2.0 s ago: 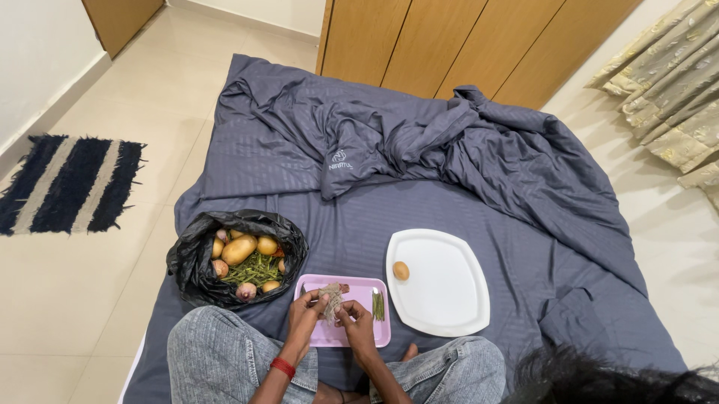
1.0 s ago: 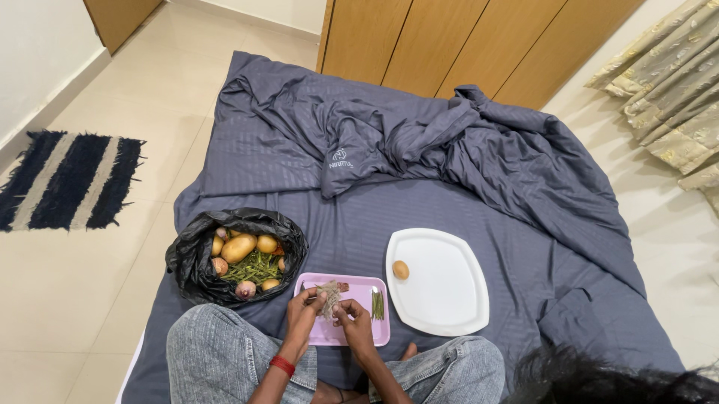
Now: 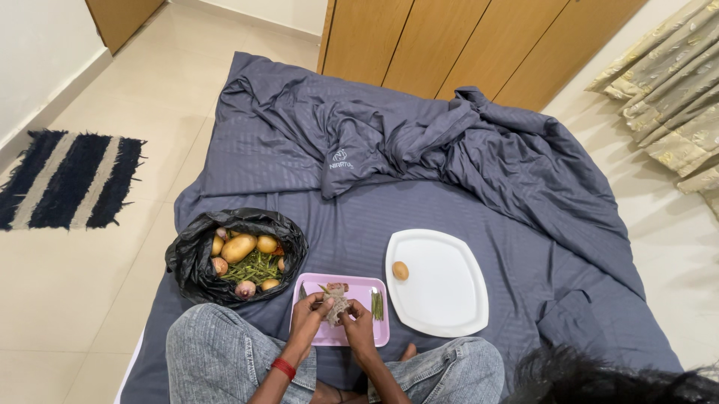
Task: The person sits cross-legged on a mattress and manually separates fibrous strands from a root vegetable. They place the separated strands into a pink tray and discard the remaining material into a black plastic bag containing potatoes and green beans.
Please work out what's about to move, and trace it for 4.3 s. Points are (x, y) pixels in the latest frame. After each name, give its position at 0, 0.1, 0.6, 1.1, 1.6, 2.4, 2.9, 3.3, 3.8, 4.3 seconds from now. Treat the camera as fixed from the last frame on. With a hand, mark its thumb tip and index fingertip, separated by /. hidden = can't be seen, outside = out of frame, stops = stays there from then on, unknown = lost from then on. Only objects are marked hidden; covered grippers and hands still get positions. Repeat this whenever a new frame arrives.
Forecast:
small grey cloth: (336, 306) (331, 303) (335, 306) (335, 306) (337, 308) (336, 310) (341, 320) stops
thin green bean: (327, 291) (323, 291) (326, 290) (327, 290) (328, 291) (339, 296) (346, 302) (344, 301) (356, 298) (352, 298)
left hand: (331, 301)/(334, 298) (327, 298)/(331, 296) (330, 299)/(334, 296) (331, 299)/(335, 298) (333, 302)/(336, 300) (333, 305)/(334, 303) (343, 314)/(341, 315) (343, 314)/(342, 314) (345, 319)/(344, 321) (343, 315)/(341, 316)
right hand: (339, 310)/(335, 309) (337, 309)/(334, 311) (339, 311)/(335, 309) (340, 312)/(335, 312) (341, 312)/(336, 309) (350, 298)/(347, 296) (347, 300)/(345, 302) (347, 300)/(344, 303) (359, 293)/(355, 297) (346, 301)/(344, 303)

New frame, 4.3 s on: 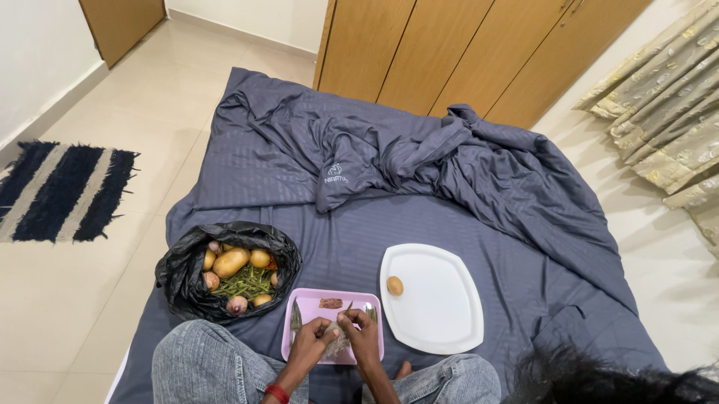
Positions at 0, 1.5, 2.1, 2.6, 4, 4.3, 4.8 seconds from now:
small grey cloth: (336, 340) (318, 333) (317, 331) (314, 330) (301, 310) (284, 300) (281, 296)
thin green bean: (346, 313) (369, 316) (371, 317) (363, 319) hidden hidden hidden
left hand: (337, 330)/(335, 331) (319, 325)/(314, 323) (317, 324)/(312, 322) (314, 322)/(309, 319) (298, 301)/(295, 300) (284, 292)/(280, 289) (284, 294)/(283, 289)
right hand: (340, 316)/(338, 319) (369, 318)/(373, 320) (369, 320)/(375, 321) (364, 318)/(364, 315) (321, 282)/(313, 280) (263, 264)/(256, 260) (251, 254)/(248, 245)

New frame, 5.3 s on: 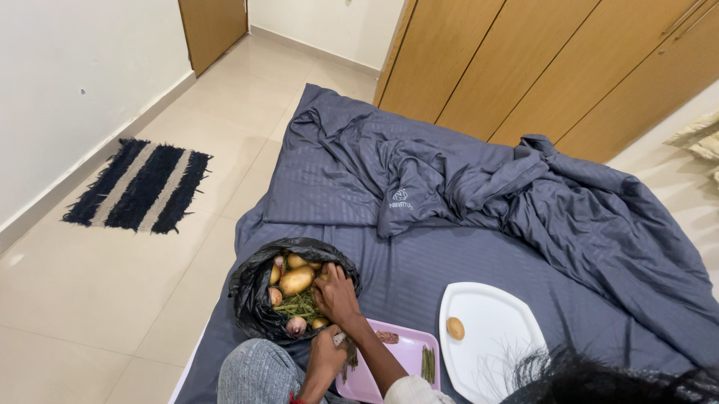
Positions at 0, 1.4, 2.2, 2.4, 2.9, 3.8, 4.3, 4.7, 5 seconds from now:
small grey cloth: (342, 340) (388, 383) (384, 389) (385, 389) (388, 384) (387, 378) stops
thin green bean: hidden (395, 363) (385, 367) (387, 367) (388, 366) (381, 364) (377, 363) (383, 365) (378, 360)
left hand: (346, 340)/(346, 334) (388, 377)/(395, 367) (387, 376)/(389, 372) (387, 374)/(391, 369) (390, 379)/(394, 372) (385, 371)/(390, 370) (380, 367)/(385, 369) (388, 377)/(393, 372) (380, 366)/(387, 363)
right hand: (316, 292)/(318, 286) (396, 372)/(396, 368) (391, 378)/(387, 373) (391, 377)/(388, 372) (393, 376)/(389, 372) (391, 382)/(386, 376) (388, 383)/(384, 376) (392, 378)/(387, 372) (388, 381)/(384, 378)

